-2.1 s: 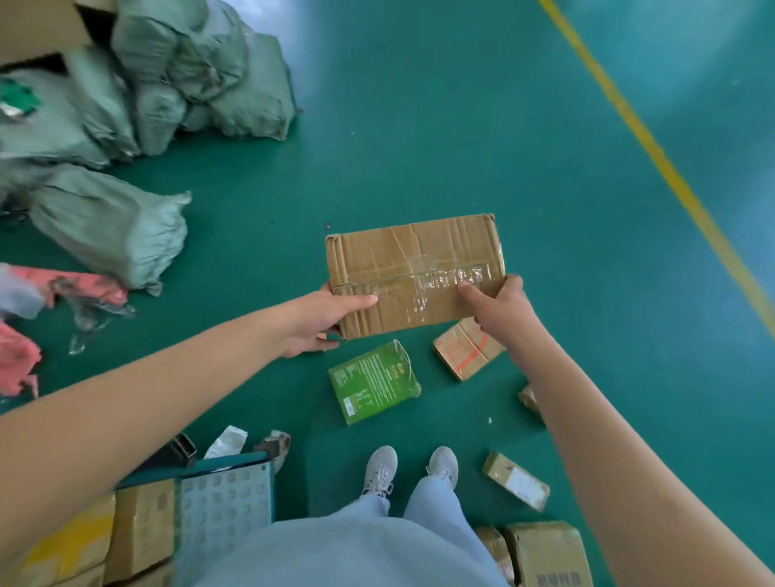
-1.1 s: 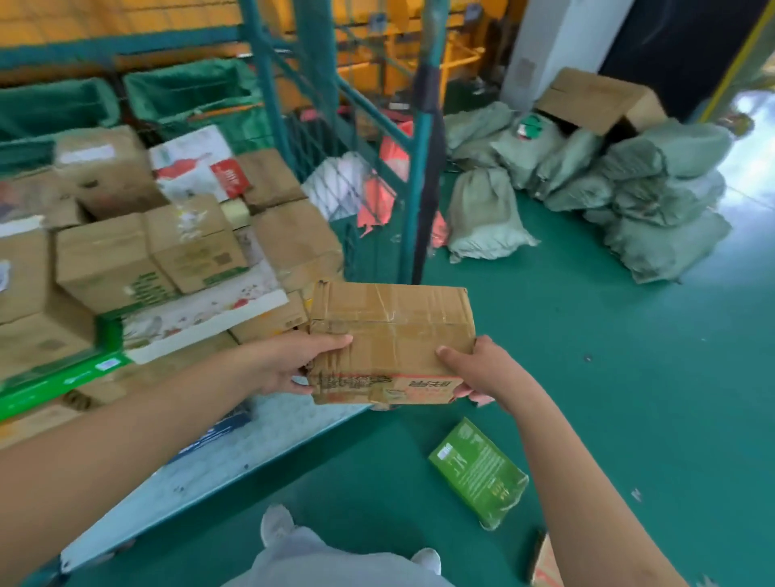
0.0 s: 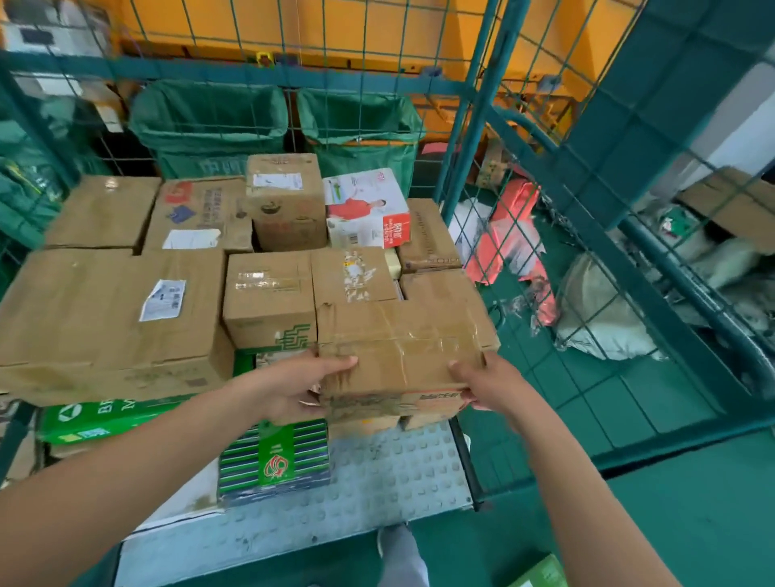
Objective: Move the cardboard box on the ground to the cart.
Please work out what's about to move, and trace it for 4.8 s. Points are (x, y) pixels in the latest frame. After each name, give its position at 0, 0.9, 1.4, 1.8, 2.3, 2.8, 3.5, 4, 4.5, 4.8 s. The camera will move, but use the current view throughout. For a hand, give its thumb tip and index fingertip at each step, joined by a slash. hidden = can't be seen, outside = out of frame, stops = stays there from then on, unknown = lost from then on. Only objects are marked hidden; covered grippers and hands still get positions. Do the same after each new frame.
taped brown box with orange side: (396, 359) (439, 208) (438, 197) stops
left hand: (359, 363)/(348, 367) (435, 210)/(426, 218) (446, 208)/(427, 208) (433, 205)/(416, 205) (423, 255)/(420, 255) (531, 422)/(522, 412) outside outside unknown
right hand: (447, 360)/(465, 364) (473, 151)/(479, 123) (444, 222)/(445, 209) (435, 215)/(441, 216) (459, 279)/(450, 284) (570, 460)/(555, 458) outside outside unknown

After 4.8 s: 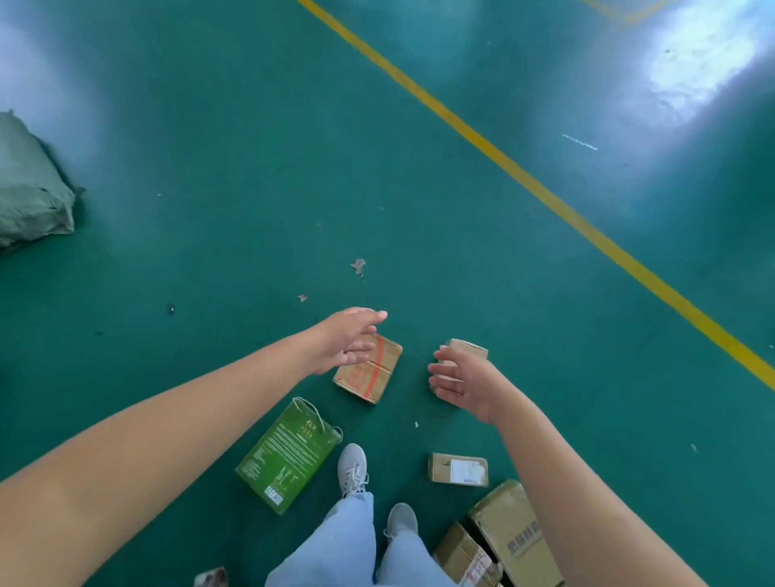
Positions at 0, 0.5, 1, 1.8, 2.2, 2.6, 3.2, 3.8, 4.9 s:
brown box with red stripe: (368, 368) (368, 368) (368, 368) (370, 357) (341, 347) (274, 336) (131, 497) outside hidden
left hand: (384, 314)/(378, 316) (357, 304)/(351, 310) (351, 344)/(346, 347) (347, 366)/(340, 365) (322, 343)/(321, 349) (244, 345)/(246, 356) (99, 571)/(126, 573) outside unknown
right hand: (438, 352)/(434, 359) (398, 340)/(395, 348) (386, 371)/(387, 376) (378, 375)/(384, 380) (361, 340)/(368, 351) (306, 323)/(310, 332) (177, 433)/(196, 424) outside unknown

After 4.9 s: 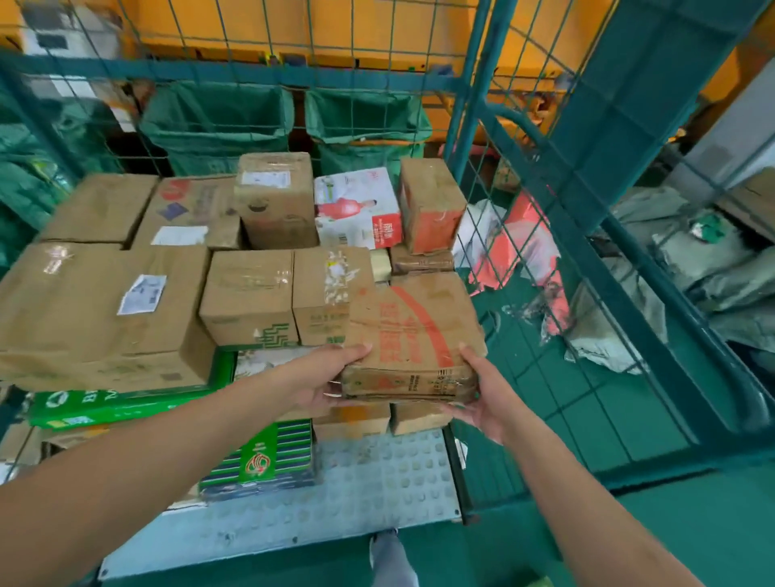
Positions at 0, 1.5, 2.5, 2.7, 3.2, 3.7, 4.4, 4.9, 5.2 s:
brown box with red stripe: (409, 345) (433, 305) (422, 273) (422, 284) (421, 288) (423, 283) (423, 283) (423, 283) hidden
left hand: (373, 350)/(366, 359) (410, 294)/(407, 304) (453, 284)/(454, 302) (427, 284)/(425, 292) (410, 285)/(405, 292) (410, 290)/(409, 289) (454, 397)/(455, 393) outside outside
right hand: (455, 350)/(445, 363) (466, 304)/(471, 307) (458, 233)/(469, 207) (452, 293)/(459, 272) (441, 301)/(447, 286) (443, 289)/(448, 290) (498, 449)/(492, 448) outside outside

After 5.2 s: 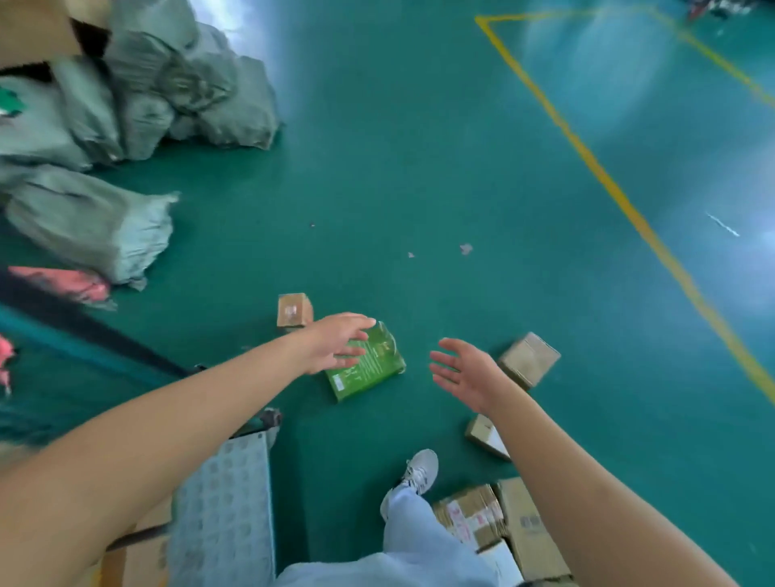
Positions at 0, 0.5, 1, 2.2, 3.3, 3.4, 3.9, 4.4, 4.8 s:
brown box with blue characters: (530, 529) (530, 529) (530, 529) (530, 529) (573, 542) (588, 549) outside outside outside
left hand: (373, 325)/(371, 326) (534, 281)/(525, 285) (661, 337)/(648, 340) (563, 501)/(555, 493) (593, 509)/(575, 493) (613, 514)/(590, 499) outside/(656, 572) outside outside
right hand: (447, 345)/(438, 347) (590, 331)/(580, 331) (682, 445)/(662, 441) (541, 560)/(536, 557) outside outside outside outside outside

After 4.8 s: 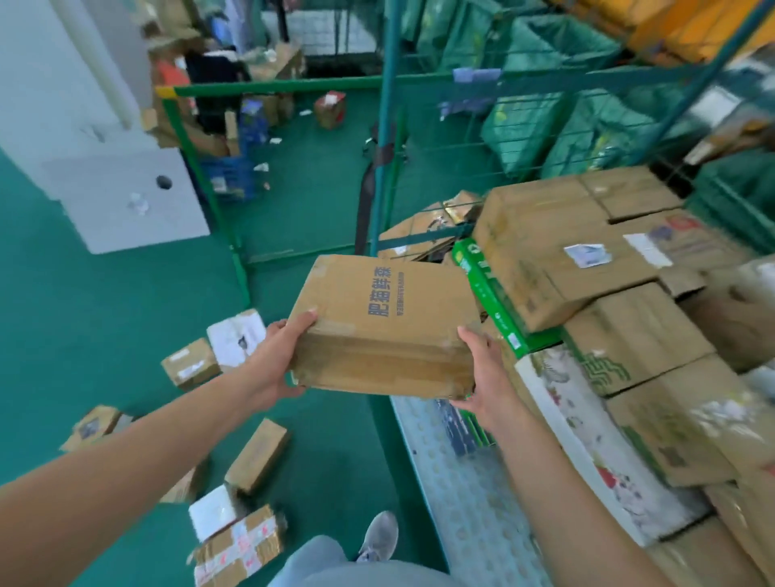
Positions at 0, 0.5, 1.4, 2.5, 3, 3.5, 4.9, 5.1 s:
brown box with blue characters: (385, 324) (506, 279) (590, 202) (679, 127) (667, 126) (659, 126) (646, 128) (646, 128)
left hand: (315, 312)/(307, 326) (455, 243)/(440, 258) (562, 163)/(543, 187) (618, 173)/(607, 177) (627, 158)/(609, 157) (625, 159)/(610, 158) (419, 189)/(415, 200) (355, 193)/(348, 204)
right hand: (460, 325)/(473, 332) (581, 304)/(585, 320) (641, 247)/(635, 277) (727, 148)/(761, 169) (655, 170)/(669, 187) (658, 173)/(652, 194) (451, 195)/(438, 214) (392, 203)/(386, 223)

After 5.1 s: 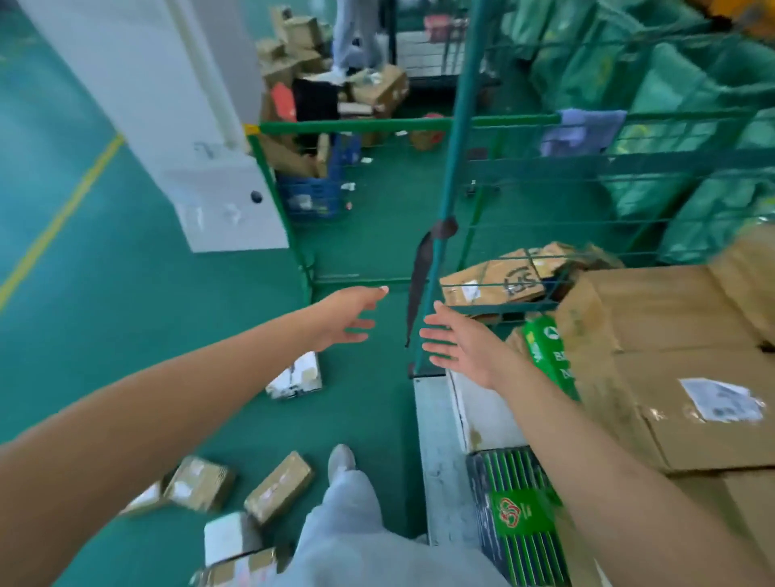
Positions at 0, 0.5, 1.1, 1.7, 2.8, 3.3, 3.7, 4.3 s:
white box with black tape: (294, 375) (294, 375) (294, 375) (294, 375) (301, 369) (284, 317) (300, 302) (451, 358)
left hand: (388, 290)/(383, 295) (222, 294)/(225, 308) (161, 288)/(162, 300) (239, 351)/(237, 360) (268, 340)/(256, 350) (232, 271)/(234, 294) (230, 252)/(236, 273) (400, 275)/(400, 297)
right hand: (432, 307)/(423, 326) (280, 303)/(281, 316) (231, 301)/(235, 310) (289, 346)/(292, 349) (298, 330)/(309, 335) (279, 254)/(296, 280) (282, 240)/(313, 261) (490, 312)/(495, 355)

